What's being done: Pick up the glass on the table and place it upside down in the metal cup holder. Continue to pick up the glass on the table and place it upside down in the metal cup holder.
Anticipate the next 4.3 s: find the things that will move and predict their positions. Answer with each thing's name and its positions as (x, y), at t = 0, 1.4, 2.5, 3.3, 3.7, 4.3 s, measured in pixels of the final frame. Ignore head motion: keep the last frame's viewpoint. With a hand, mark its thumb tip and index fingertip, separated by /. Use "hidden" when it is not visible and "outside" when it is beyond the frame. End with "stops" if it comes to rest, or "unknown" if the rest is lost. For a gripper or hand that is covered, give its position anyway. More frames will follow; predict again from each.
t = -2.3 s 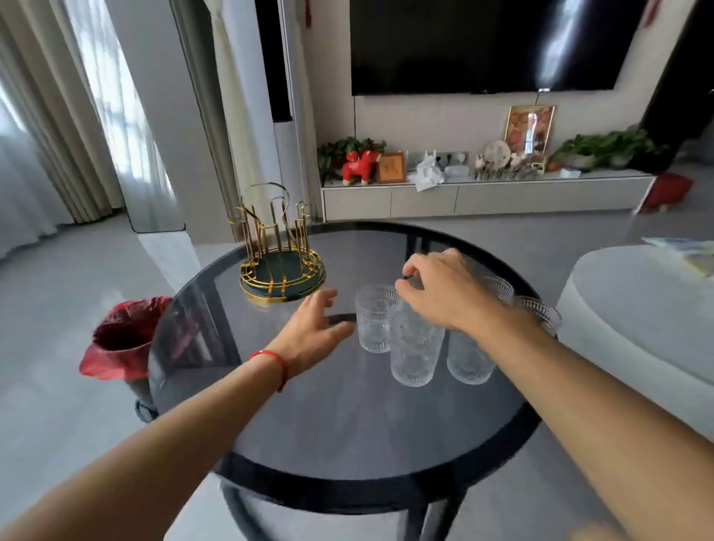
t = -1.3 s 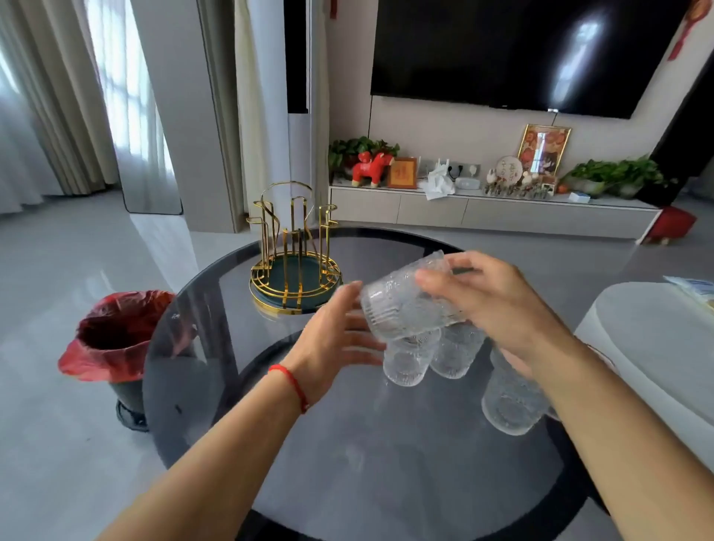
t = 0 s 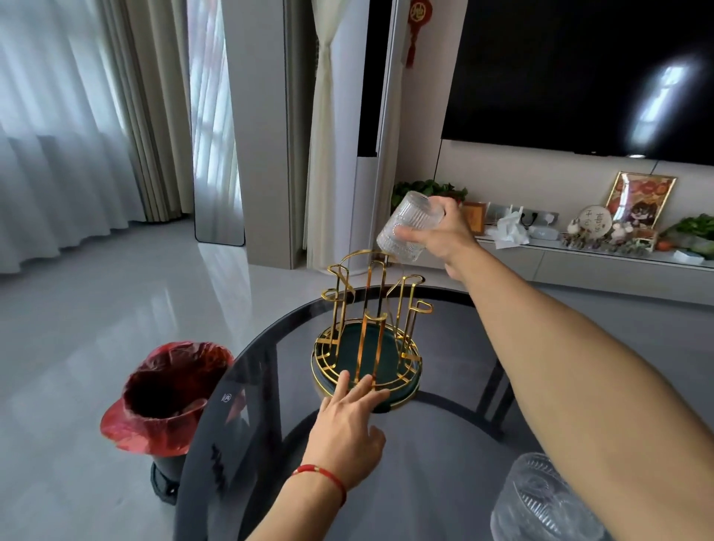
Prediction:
clear ribbed glass: (408, 226) (379, 287) stops
clear ribbed glass: (535, 502) (532, 521) (479, 390) (345, 214) (340, 266) (334, 297)
left hand: (376, 422)/(389, 381) (441, 473)/(450, 438) (409, 403)/(409, 379) (400, 425)/(383, 371) (392, 421)/(378, 368) (383, 427)/(375, 369)
right hand: (395, 235)/(426, 203) outside/(503, 473) (446, 392)/(470, 339) (329, 206)/(363, 180) (322, 260)/(351, 232) (325, 275)/(342, 253)

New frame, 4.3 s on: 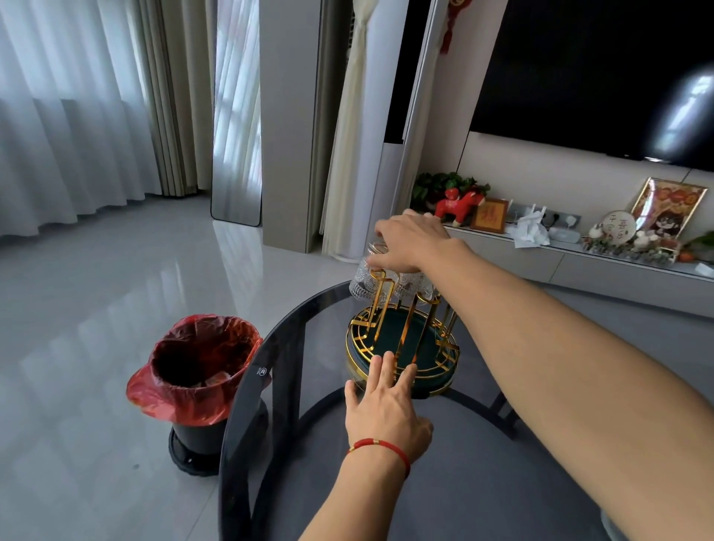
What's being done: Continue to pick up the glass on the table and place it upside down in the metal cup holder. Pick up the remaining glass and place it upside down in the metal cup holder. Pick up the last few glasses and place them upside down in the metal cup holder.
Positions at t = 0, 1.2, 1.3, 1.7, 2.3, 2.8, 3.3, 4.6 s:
clear ribbed glass: hidden outside (678, 535) (586, 470) (597, 367) (504, 242) (462, 283) (460, 293)
left hand: (422, 413)/(414, 354) (575, 526)/(563, 474) (580, 508)/(569, 499) (548, 423)/(523, 416) (454, 425)/(451, 386) (438, 424)/(441, 379) (432, 425)/(439, 389) outside/(657, 533)
right hand: (368, 255)/(385, 235) outside/(623, 458) outside/(626, 454) (567, 485)/(558, 400) (565, 351)/(592, 320) (481, 235)/(523, 220) (443, 286)/(470, 256) outside

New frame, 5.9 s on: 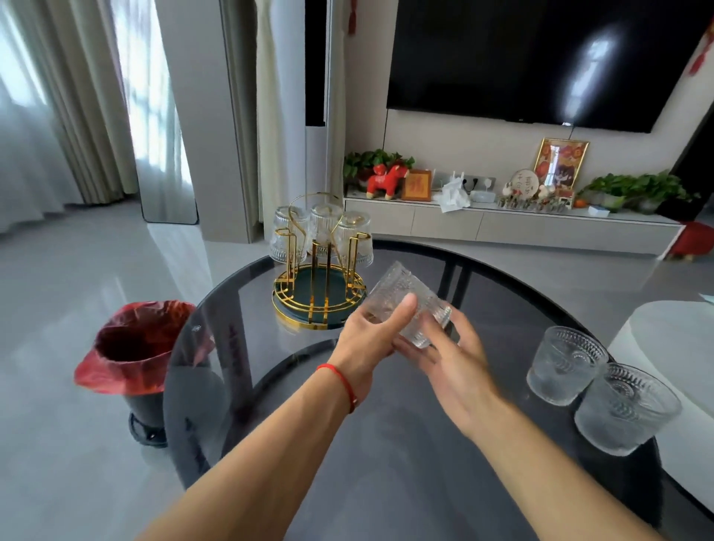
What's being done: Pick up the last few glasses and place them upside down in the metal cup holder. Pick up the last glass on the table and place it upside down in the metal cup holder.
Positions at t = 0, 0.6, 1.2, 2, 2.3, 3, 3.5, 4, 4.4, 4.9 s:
clear ribbed glass: (406, 305) (296, 193) (289, 255) stops
clear ribbed glass: (564, 365) (564, 365) (564, 365) (564, 365) (579, 355) (452, 384) (403, 343) (398, 306) (381, 220) (350, 254)
left hand: (419, 297)/(415, 303) (338, 341)/(332, 306) (329, 342)/(328, 308) (382, 369)/(387, 316) (408, 381)/(417, 327) (448, 424)/(431, 353) (411, 335)/(381, 301) (352, 310)/(359, 318) (347, 329)/(348, 326) (349, 328)/(347, 329)
right hand: (418, 312)/(426, 299) (290, 188)/(303, 149) (275, 243)/(295, 218) (503, 364)/(497, 332) (537, 377)/(545, 334) (447, 367)/(443, 342) (428, 348)/(440, 318) (377, 308)/(411, 266) (364, 214)/(406, 194) (333, 253)/(366, 224)

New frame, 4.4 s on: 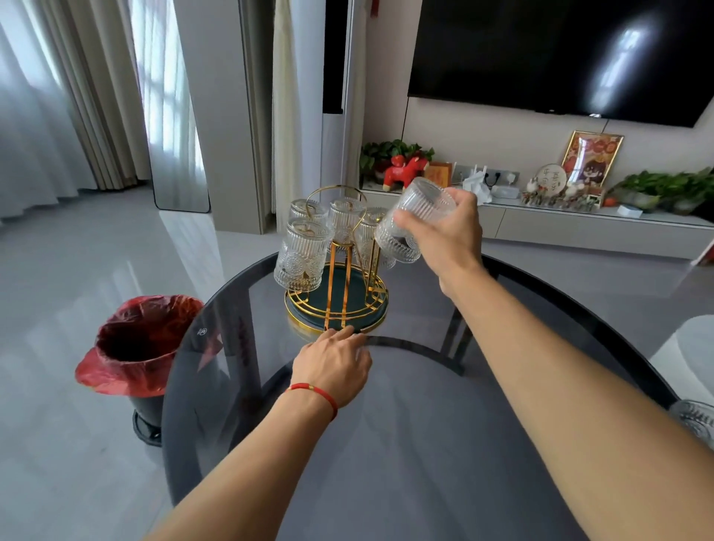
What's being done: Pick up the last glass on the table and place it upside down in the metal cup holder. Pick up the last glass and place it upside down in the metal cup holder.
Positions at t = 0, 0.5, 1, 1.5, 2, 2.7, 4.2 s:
clear ribbed glass: (414, 220) (374, 256) (376, 259) (385, 264) (385, 264) (385, 264) hidden
clear ribbed glass: (695, 424) (695, 424) (695, 424) (695, 424) (673, 450) (487, 391) (344, 240)
left hand: (368, 342)/(368, 335) (370, 339)/(367, 339) (371, 350)/(364, 340) (418, 377)/(427, 340) (467, 413)/(474, 376) (480, 388)/(460, 380) (357, 364)/(347, 333)
right hand: (394, 212)/(441, 190) (354, 254)/(392, 222) (361, 265)/(403, 215) (481, 379)/(474, 354) (651, 432)/(698, 396) (515, 389)/(503, 364) (322, 248)/(352, 200)

